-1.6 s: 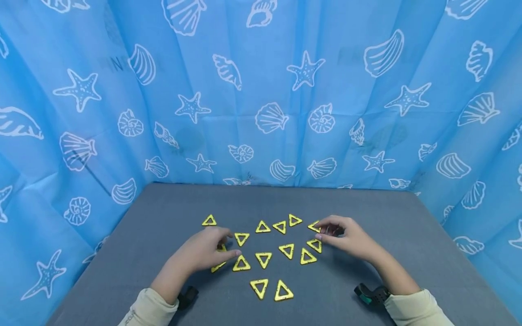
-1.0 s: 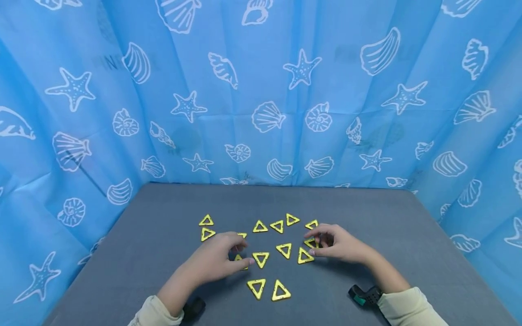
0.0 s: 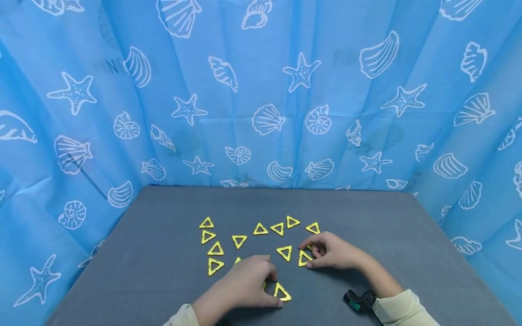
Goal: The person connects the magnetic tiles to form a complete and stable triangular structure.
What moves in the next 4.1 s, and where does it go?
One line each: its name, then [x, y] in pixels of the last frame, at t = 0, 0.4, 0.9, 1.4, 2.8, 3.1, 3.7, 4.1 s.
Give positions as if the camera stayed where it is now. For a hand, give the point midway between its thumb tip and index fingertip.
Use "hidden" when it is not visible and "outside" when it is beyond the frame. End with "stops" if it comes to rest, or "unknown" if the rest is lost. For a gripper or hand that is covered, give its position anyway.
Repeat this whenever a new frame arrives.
yellow and red triangular magnetic tile: [281, 293] [281, 287] [282, 281] stops
yellow and red triangular magnetic tile: [304, 260] [304, 261] [301, 263] [295, 272] stops
left hand: [285, 297] [282, 292] [282, 287] [282, 286] [267, 260] [267, 262] [266, 264] [272, 263]
right hand: [308, 257] [309, 259] [305, 261] [300, 270] stops

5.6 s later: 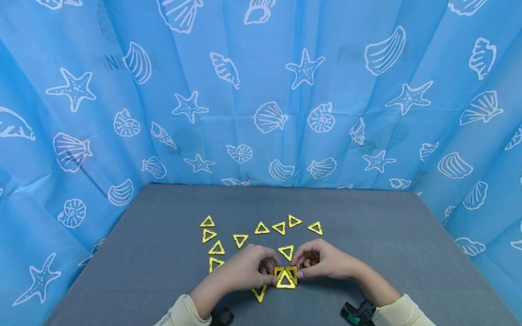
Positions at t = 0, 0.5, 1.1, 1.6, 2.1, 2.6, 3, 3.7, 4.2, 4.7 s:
yellow and red triangular magnetic tile: [292, 274] [290, 277] [288, 277] [287, 275] [283, 274] stops
yellow and red triangular magnetic tile: hidden hidden [312, 246] [315, 246] [315, 246] [316, 250] [313, 251] [301, 270] [296, 275] [292, 276]
right hand: [301, 269] [301, 272] [307, 253] [317, 242] [323, 244] [322, 250] [319, 251] [309, 269] [303, 275] [299, 275]

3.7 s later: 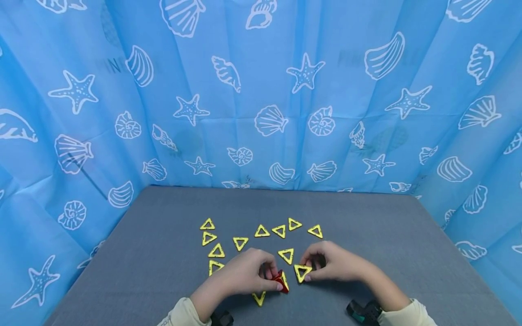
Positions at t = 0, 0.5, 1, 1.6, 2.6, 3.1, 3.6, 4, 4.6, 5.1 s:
yellow and red triangular magnetic tile: [302, 273] [297, 278] [293, 279] [288, 278] stops
left hand: [284, 284] [284, 285] [284, 286] [285, 286] [284, 275] [292, 251] [292, 252] [291, 256] stops
right hand: [309, 272] [303, 278] [300, 278] [294, 276] [304, 250] [319, 224] [322, 226] [323, 230] [322, 234] [318, 237]

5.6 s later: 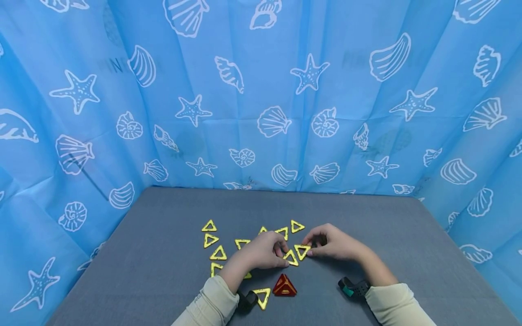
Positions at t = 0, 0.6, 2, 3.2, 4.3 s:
yellow and red triangular magnetic tile: [302, 251] [296, 251] [286, 252] [280, 244] [282, 246]
yellow and red triangular magnetic tile: [297, 226] [297, 226] [296, 227] [300, 251] [296, 256]
left hand: [293, 260] [296, 254] [286, 255] [281, 250] [282, 252]
right hand: [311, 249] [305, 248] [302, 235] [308, 251] [306, 256]

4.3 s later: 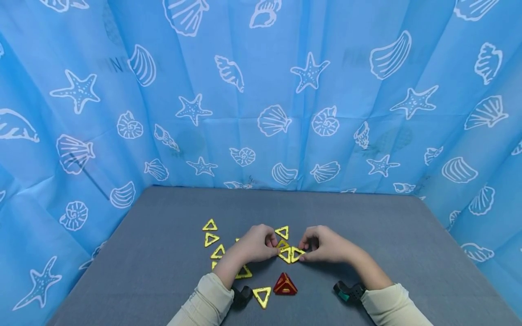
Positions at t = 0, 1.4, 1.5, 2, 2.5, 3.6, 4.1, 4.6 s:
yellow and red triangular magnetic tile: [285, 254] [293, 256] [293, 257] [293, 256] [294, 253] [298, 247] stops
yellow and red triangular magnetic tile: [282, 244] [288, 251] [288, 251] [289, 251] [295, 248] [302, 244] stops
yellow and red triangular magnetic tile: [283, 232] [283, 232] [283, 232] [283, 232] [285, 232] [282, 243] [288, 247] [289, 246]
left hand: [283, 251] [290, 256] [290, 256] [289, 255] [292, 239] [290, 251] stops

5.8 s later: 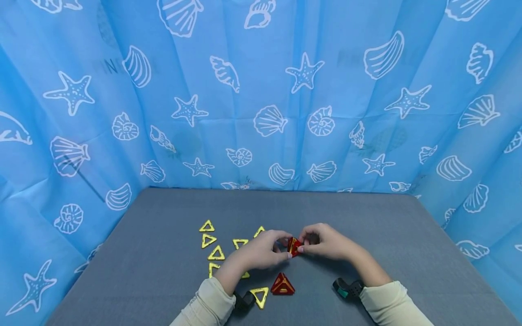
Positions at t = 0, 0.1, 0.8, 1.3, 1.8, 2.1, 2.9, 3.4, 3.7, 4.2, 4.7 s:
yellow and red triangular magnetic tile: [294, 247] [295, 247] [296, 246] [302, 242] [309, 239] [309, 239] hidden hidden hidden hidden hidden
yellow and red triangular magnetic tile: [296, 244] [296, 244] [297, 243] [303, 238] [310, 235] [309, 235] hidden hidden hidden hidden hidden
yellow and red triangular magnetic tile: [297, 248] [297, 248] [298, 247] [304, 243] [311, 240] [312, 240] hidden hidden hidden hidden hidden
yellow and red triangular magnetic tile: [291, 245] [291, 246] [293, 245] [298, 241] [305, 238] [305, 239] hidden hidden hidden hidden hidden
yellow and red triangular magnetic tile: [240, 244] [240, 244] [240, 244] [240, 244] [240, 244] [240, 244] [240, 245] [242, 243] [242, 243] [245, 242] [251, 242]
left hand: [298, 248] [298, 248] [291, 240] [265, 226] [244, 228] [237, 231] [244, 243] [245, 245] [246, 246] [249, 245] [255, 246]
right hand: [305, 249] [305, 249] [307, 245] [313, 241] [321, 238] [321, 233] [265, 228] [268, 232] [269, 236] [272, 239] [270, 241]

